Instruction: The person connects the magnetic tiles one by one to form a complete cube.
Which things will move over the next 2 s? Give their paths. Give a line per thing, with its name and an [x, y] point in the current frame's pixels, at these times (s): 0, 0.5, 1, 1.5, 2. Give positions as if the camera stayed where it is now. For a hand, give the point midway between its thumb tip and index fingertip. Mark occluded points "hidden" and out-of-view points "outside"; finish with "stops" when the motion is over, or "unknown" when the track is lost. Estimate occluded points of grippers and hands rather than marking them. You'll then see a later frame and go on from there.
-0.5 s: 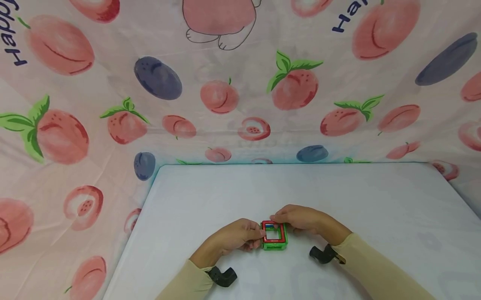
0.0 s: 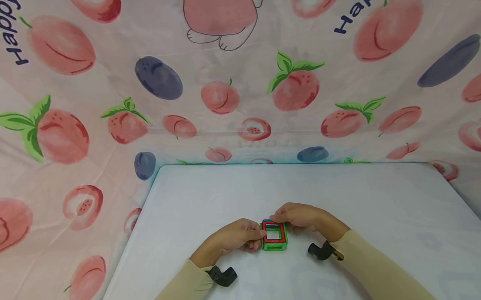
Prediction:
right hand: [274, 224] [278, 219] [285, 237] [286, 238] unknown

